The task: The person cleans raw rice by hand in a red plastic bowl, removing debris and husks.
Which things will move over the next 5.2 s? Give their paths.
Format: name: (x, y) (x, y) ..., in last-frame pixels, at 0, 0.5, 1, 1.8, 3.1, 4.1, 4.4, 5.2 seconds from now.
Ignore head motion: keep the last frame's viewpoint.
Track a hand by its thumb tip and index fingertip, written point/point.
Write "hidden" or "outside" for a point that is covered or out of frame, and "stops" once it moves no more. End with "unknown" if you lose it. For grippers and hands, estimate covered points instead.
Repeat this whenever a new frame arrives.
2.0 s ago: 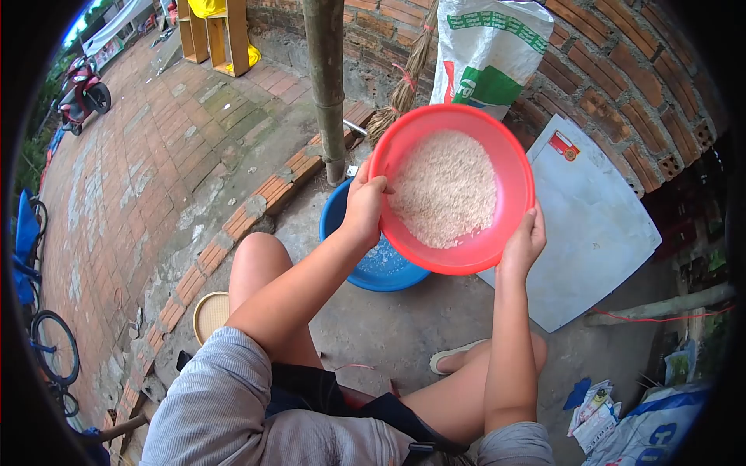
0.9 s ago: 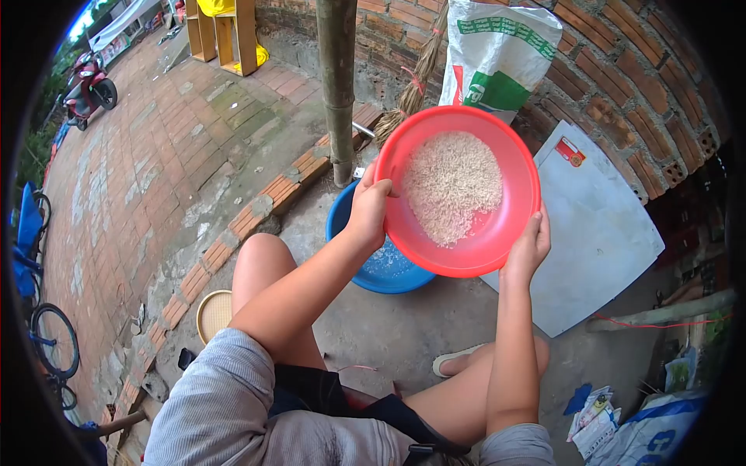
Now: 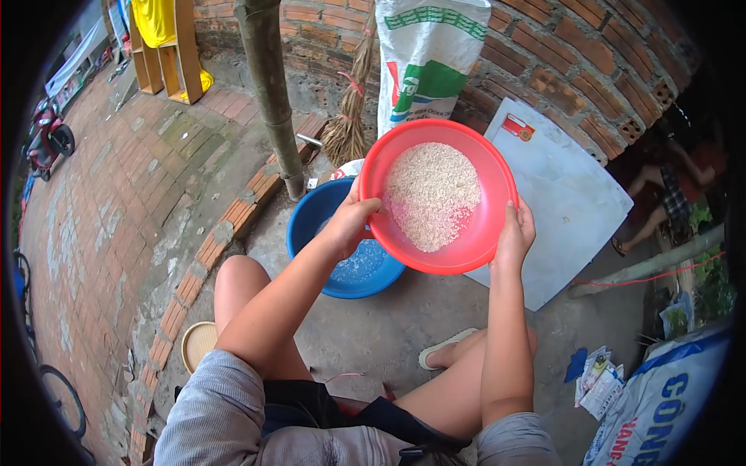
red plastic bowl of rice: (439, 196) (463, 209) (443, 204) (390, 197) (382, 190) (388, 188) (375, 191) (387, 188)
left hand: (384, 208)/(382, 172) (415, 219)/(406, 182) (382, 197)/(384, 176) (319, 180)/(311, 168) (311, 178)/(312, 173) (316, 173)/(314, 167) (306, 174)/(306, 168) (322, 181)/(324, 170)
right hand: (514, 201)/(513, 193) (519, 217)/(526, 209) (502, 226)/(516, 219) (446, 220)/(450, 214) (438, 208)/(439, 202) (449, 205)/(449, 199) (438, 209)/(440, 204) (454, 206)/(456, 198)

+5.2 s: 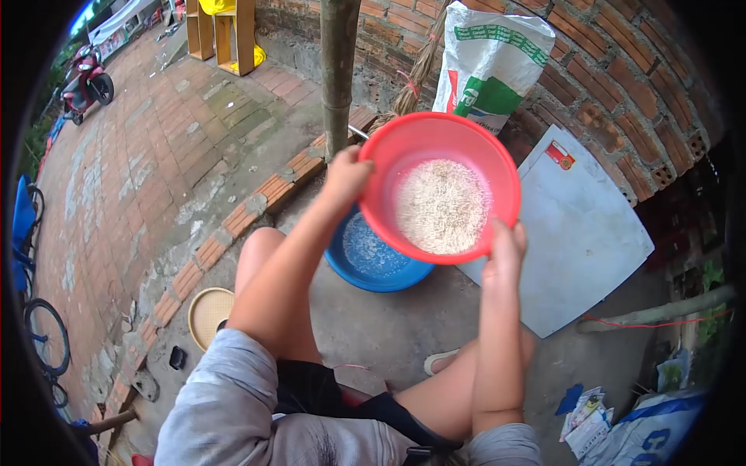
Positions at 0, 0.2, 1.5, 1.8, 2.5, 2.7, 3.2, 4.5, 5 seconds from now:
red plastic bowl of rice: (439, 188) (452, 190) (469, 200) (446, 196) (442, 193) (470, 202) (426, 189) (428, 195) (446, 199)
left hand: (379, 170)/(381, 160) (385, 174)/(386, 163) (390, 180)/(389, 172) (370, 167)/(374, 161) (376, 169)/(379, 164) (404, 187)/(400, 175) (360, 162)/(363, 156) (360, 167)/(361, 166) (381, 180)/(381, 172)
right hand: (498, 216)/(500, 209) (506, 211)/(507, 206) (515, 219)/(514, 217) (491, 224)/(492, 220) (497, 220)/(499, 216) (514, 215)/(512, 213) (493, 219)/(494, 216) (482, 222)/(482, 219) (500, 220)/(501, 219)

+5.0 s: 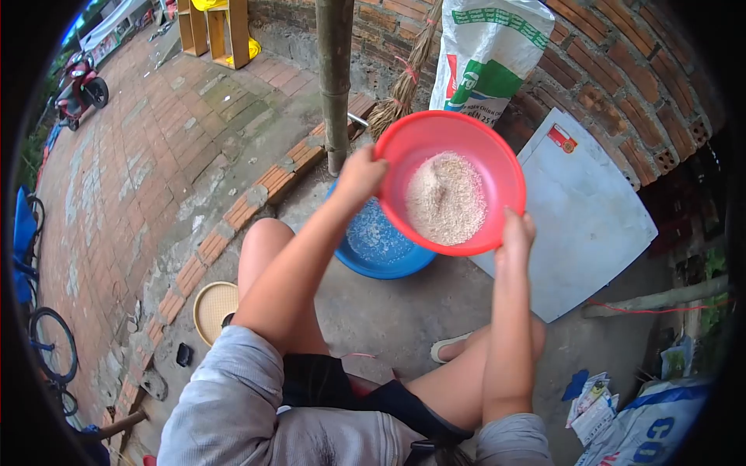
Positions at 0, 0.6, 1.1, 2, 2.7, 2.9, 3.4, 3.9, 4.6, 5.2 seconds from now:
red plastic bowl of rice: (450, 183) (462, 185) (432, 172) (427, 175) (452, 163) (452, 174) (453, 176) (465, 164) (457, 160) (459, 167)
left hand: (383, 164)/(383, 157) (399, 170)/(390, 165) (361, 147)/(364, 140) (358, 153)/(358, 151) (381, 139)/(374, 144) (382, 144)/(375, 153) (381, 142)/(378, 157) (386, 139)/(383, 155) (378, 135)/(374, 151) (382, 146)/(385, 158)
right hand: (504, 203)/(505, 202) (508, 206)/(507, 204) (492, 200)/(491, 197) (476, 201)/(478, 200) (535, 193)/(515, 184) (532, 198)/(510, 191) (533, 199)/(514, 192) (544, 201)/(523, 196) (529, 201)/(511, 202) (535, 201)/(518, 207)

